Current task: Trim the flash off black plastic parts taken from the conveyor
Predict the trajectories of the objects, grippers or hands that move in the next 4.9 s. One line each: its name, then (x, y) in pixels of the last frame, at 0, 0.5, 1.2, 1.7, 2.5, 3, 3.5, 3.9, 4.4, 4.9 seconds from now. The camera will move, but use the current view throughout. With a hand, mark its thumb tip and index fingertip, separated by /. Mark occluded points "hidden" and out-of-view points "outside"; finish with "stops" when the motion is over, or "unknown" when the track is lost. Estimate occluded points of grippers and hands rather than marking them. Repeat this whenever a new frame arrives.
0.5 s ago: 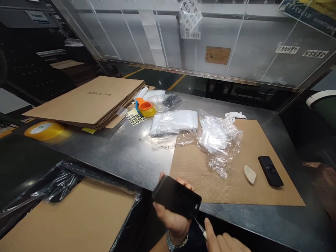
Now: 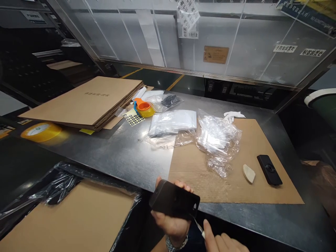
black plastic housing: (175, 200) (179, 193) (187, 194) (187, 195) (191, 195) (197, 195) (208, 205) (213, 221) (216, 224) (216, 221)
metal utility knife: hidden (214, 216) (216, 219) (216, 217) (216, 216) (226, 219) (212, 223) (222, 197) (228, 194) (232, 194)
left hand: (152, 206)/(159, 179) (160, 186)/(169, 170) (171, 180)/(184, 171) (171, 181)/(180, 167) (178, 178)/(186, 168) (189, 174)/(205, 182) (202, 181)/(216, 198) (208, 188)/(222, 204) (212, 193)/(228, 218) (209, 189)/(223, 205)

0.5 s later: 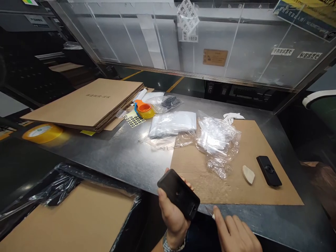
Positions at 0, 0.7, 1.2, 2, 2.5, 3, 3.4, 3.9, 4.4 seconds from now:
black plastic housing: (178, 194) (187, 194) (187, 195) (191, 195) (197, 196) (207, 206) (212, 222) (215, 225) (215, 222)
metal utility knife: (214, 216) (216, 220) (216, 218) (215, 217) (225, 219) (212, 223) (221, 198) (227, 195) (231, 195)
left hand: (160, 186)/(168, 171) (170, 181)/(184, 171) (171, 181)/(180, 168) (178, 178)/(186, 168) (189, 175)/(204, 183) (202, 181)/(215, 199) (208, 189)/(221, 205) (212, 194)/(227, 219) (209, 190)/(222, 206)
right hand: (224, 222)/(215, 208) (220, 224)/(217, 209) (220, 221)/(217, 208) (221, 220)/(222, 226) (216, 226)/(221, 236) (203, 227)/(216, 234) (214, 202)/(216, 197) (218, 196)/(221, 205) (221, 195)/(220, 197)

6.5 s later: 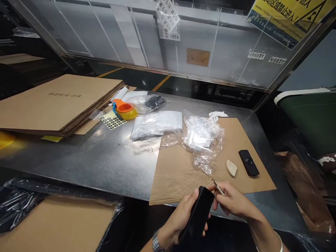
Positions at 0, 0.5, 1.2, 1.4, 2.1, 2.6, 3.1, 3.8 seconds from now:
black plastic housing: (197, 217) (195, 217) (187, 198) (185, 207) (190, 203) (188, 201) (191, 202) (194, 203)
metal utility knife: (220, 190) (225, 195) (225, 223) (215, 196) (205, 205) (206, 198) (205, 201) (206, 202)
left hand: (199, 187)/(210, 203) (198, 189)/(215, 212) (187, 187)/(191, 180) (194, 195)/(191, 183) (196, 202)/(190, 188) (197, 204)/(191, 189) (198, 205)/(193, 191) (199, 207)/(194, 191)
right hand: (215, 198)/(204, 196) (210, 194)/(204, 197) (222, 223)/(211, 200) (220, 201)/(211, 197) (210, 209)/(206, 205) (212, 205)/(208, 206) stops

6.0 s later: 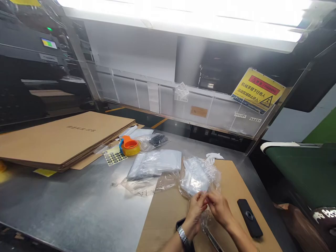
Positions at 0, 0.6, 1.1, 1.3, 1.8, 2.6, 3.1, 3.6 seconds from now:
black plastic housing: (184, 235) (184, 235) (184, 235) (184, 235) (186, 246) outside (182, 242) (175, 241)
small clear plastic bag: (206, 209) (195, 245) (188, 239) (183, 243) (164, 222) (170, 226) (181, 234) (173, 241)
left hand: (207, 192)/(207, 193) (190, 229)/(193, 224) (186, 251)/outside (174, 247)/outside (156, 229)/(160, 223) (170, 241)/(178, 231) outside/(183, 248) (167, 229)/(174, 222)
right hand: (205, 199)/(203, 202) (206, 222)/(202, 233) outside (187, 243)/(191, 249) (191, 248)/(190, 247) outside (189, 243)/(187, 239) (185, 232)/(179, 231)

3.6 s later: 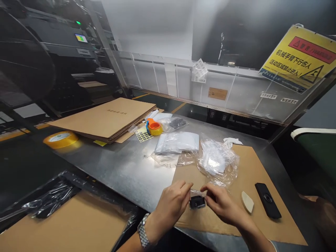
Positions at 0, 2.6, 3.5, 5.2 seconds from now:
black plastic housing: (197, 202) hidden (81, 199) (81, 199)
black plastic housing: (268, 200) (215, 214) (198, 243) (197, 227)
beige rubber block: (247, 202) (247, 202) (214, 234) (223, 229)
small clear plastic bag: (197, 200) hidden (80, 200) (80, 200)
left hand: (190, 192)/(195, 189) (223, 218)/(220, 200) (214, 238)/(218, 240) (192, 199)/(205, 201)
right hand: (205, 197)/(200, 196) (223, 230)/(225, 213) outside/(209, 227) (226, 239)/(221, 219)

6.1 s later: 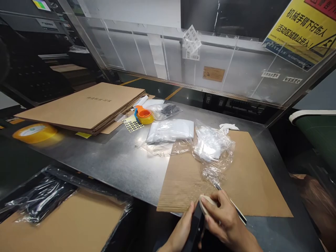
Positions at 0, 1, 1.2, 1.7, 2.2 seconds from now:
black plastic housing: (196, 225) (182, 209) (191, 212) (207, 226) (208, 231)
beige rubber block: (207, 205) (238, 194) (242, 193) (245, 189) (245, 189)
left hand: (194, 200)/(209, 205) (182, 188)/(189, 195) (191, 191)/(189, 182) (218, 239)/(219, 222) (218, 248)/(218, 227)

